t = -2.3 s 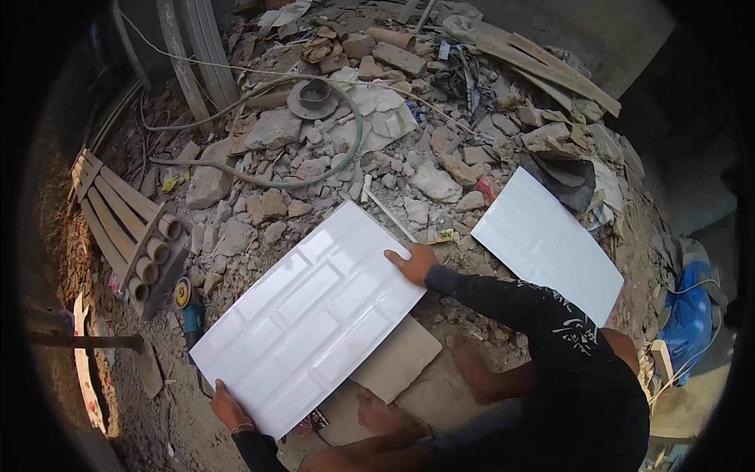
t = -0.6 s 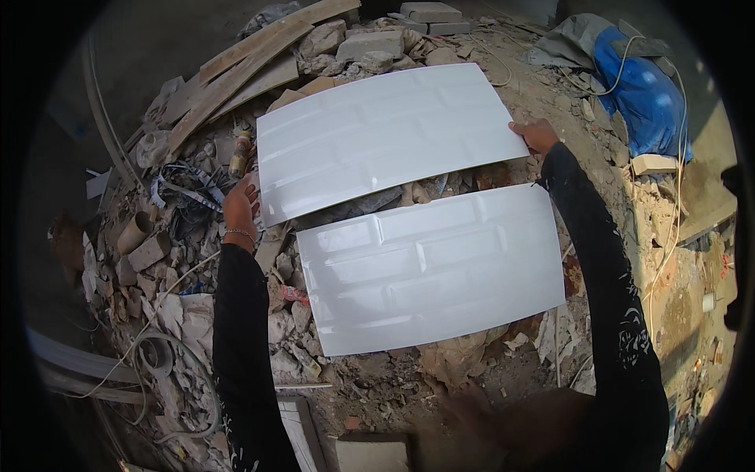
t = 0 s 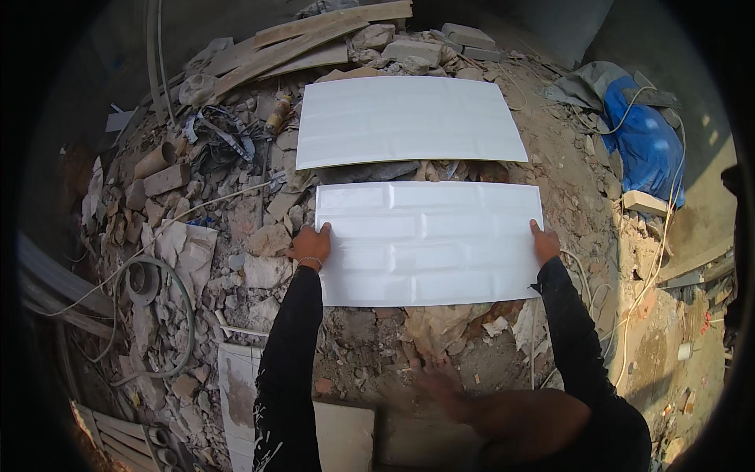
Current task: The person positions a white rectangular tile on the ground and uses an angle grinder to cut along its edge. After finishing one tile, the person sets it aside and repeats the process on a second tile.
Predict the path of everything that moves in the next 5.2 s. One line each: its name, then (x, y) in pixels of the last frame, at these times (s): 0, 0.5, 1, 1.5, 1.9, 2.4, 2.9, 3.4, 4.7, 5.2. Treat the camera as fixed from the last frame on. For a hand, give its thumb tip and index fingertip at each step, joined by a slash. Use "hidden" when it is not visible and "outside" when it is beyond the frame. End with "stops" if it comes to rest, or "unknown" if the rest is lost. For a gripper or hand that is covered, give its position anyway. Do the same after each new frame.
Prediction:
white brick-pattern tile: (428, 243) (317, 350) (271, 435) (272, 433) (275, 430) (273, 424) (275, 424) (276, 422) (280, 424) (266, 439)
left hand: (327, 226)/(314, 236) (225, 355)/(226, 378) outside outside outside outside outside outside outside outside
right hand: (531, 220)/(533, 232) (504, 193)/(496, 205) (261, 319)/(274, 311) (256, 348)/(265, 331) (254, 348)/(262, 331) (266, 338)/(269, 316) (282, 349)/(284, 327) (282, 361)/(274, 326) (302, 392)/(280, 377) outside

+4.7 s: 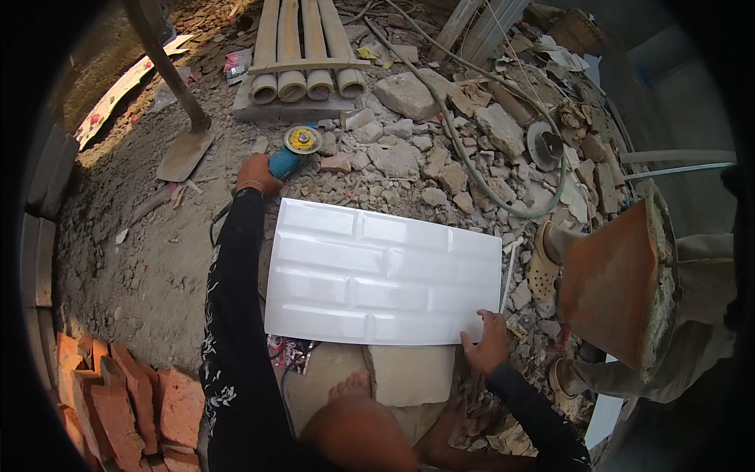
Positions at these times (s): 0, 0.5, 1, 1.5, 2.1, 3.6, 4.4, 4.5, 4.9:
teal angle grinder: (283, 162) (274, 179) (520, 305) (613, 343) (533, 321) (496, 316) (485, 253) (482, 252) (484, 266)
left hand: (281, 185)/(265, 167) (286, 220)/(264, 206) (489, 368)/(496, 310) (470, 464)/(480, 432) (513, 378)/(507, 356) (493, 370)/(480, 349) (491, 271)/(479, 270) (489, 270)/(477, 270) (456, 223)/(453, 220)
right hand: (467, 335)/(482, 313) (394, 276)/(385, 256) (505, 321)/(501, 305) (616, 362)/(602, 343) (530, 344)/(521, 332) (485, 358)/(481, 338) (465, 284)/(472, 275) (463, 283)/(474, 275) (467, 288)/(479, 283)

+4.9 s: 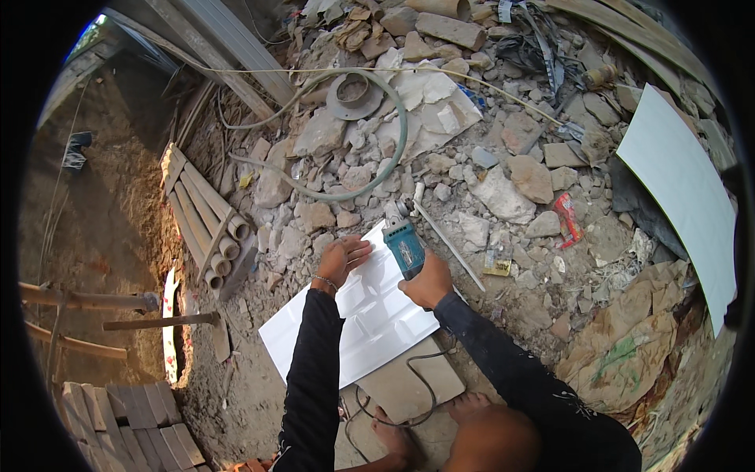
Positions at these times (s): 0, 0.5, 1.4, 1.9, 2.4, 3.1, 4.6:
teal angle grinder: (405, 248) (410, 257) (387, 241) (381, 234) stops
looped green-grey hose: (374, 183) (359, 145) (373, 149) stops
left hand: (354, 241)/(360, 236) (325, 146)/(332, 150) (386, 257)/(392, 262) (398, 235)/(394, 242) (397, 235)/(393, 241) unknown
right hand: (404, 281)/(426, 259) (411, 291)/(431, 268) (392, 277)/(411, 252) (387, 270)/(403, 251) stops

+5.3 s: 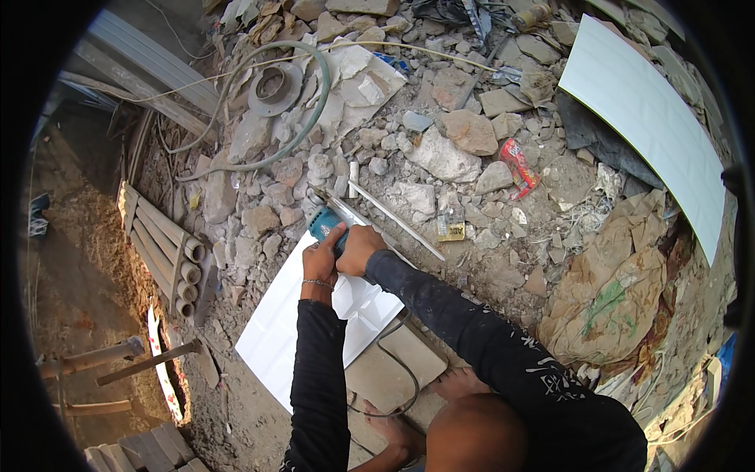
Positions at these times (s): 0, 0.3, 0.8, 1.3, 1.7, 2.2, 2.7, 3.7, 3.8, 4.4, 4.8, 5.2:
teal angle grinder: (327, 225) (327, 226) (329, 228) (331, 230) (332, 231) (334, 234) (336, 235) (340, 239) (340, 239) (342, 241) stops
left hand: (341, 226)/(341, 231) (341, 226)/(342, 232) (344, 229)/(345, 234) (347, 232)/(348, 237) (347, 232)/(349, 235) (351, 235)/(351, 240) (352, 237)/(353, 241) (359, 242)/(358, 246) (359, 242)/(359, 247) (361, 244)/(361, 247) stops
right hand: (341, 264)/(353, 245) (342, 264)/(354, 244) (343, 267)/(355, 248) (347, 271)/(358, 250) (349, 272)/(360, 252) (352, 275)/(363, 253) (354, 276)/(366, 255) (359, 280)/(371, 258) (361, 281)/(372, 259) (362, 284)/(373, 262) stops

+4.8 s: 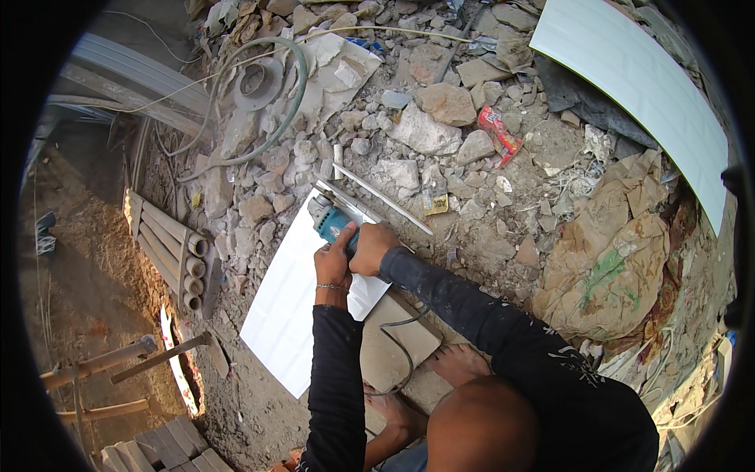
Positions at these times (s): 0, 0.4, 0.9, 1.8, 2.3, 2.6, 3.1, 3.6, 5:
teal angle grinder: (333, 224) (335, 226) (336, 226) (340, 230) (343, 232) (343, 233) (346, 236) (347, 236) (353, 241)
left hand: (351, 226)/(352, 228) (352, 227)/(354, 230) (354, 228)/(355, 231) (358, 232)/(360, 233) (361, 234)/(363, 238) (363, 235)/(363, 238) (365, 238)/(366, 241) (366, 238)/(366, 242) (373, 243)/(373, 246)
right hand: (354, 264)/(365, 242) (354, 266)/(368, 241) (356, 266)/(369, 244) (362, 269)/(373, 251) (365, 274)/(375, 252) (365, 274)/(375, 252) (371, 276)/(380, 254) (371, 276)/(381, 254) (378, 281)/(387, 260)

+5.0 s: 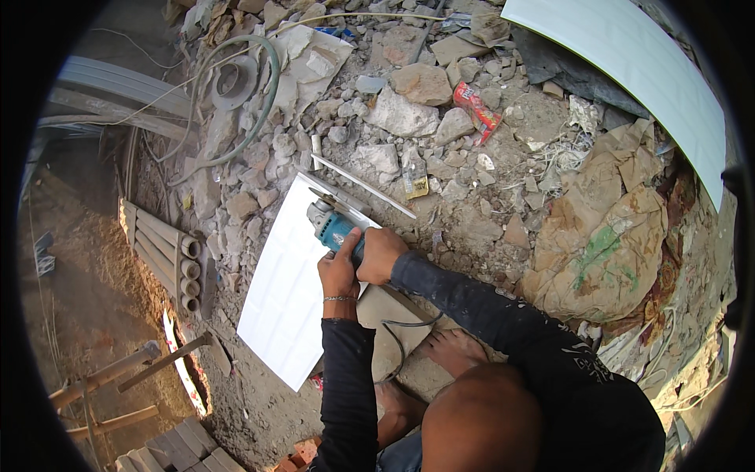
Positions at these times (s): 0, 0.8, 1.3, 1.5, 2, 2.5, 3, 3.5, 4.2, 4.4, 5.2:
teal angle grinder: (336, 230) (339, 233) (342, 235) (343, 235) (345, 238) (346, 238) (349, 240) (352, 243) (356, 246) stops
left hand: (356, 232)/(357, 234) (359, 235)/(360, 238) (362, 237)/(362, 239) (363, 238)/(363, 239) (367, 240)/(367, 242) (367, 241)/(367, 243) (372, 244)/(370, 245) (371, 245)/(373, 246) (377, 248)/(376, 250) stops
right hand: (364, 270)/(373, 248) (368, 274)/(376, 252) (370, 275)/(379, 254) (372, 276)/(381, 256) (376, 277)/(384, 257) (374, 279)/(384, 258) (380, 282)/(389, 260) (382, 284)/(390, 263) (388, 285)/(395, 267) stops

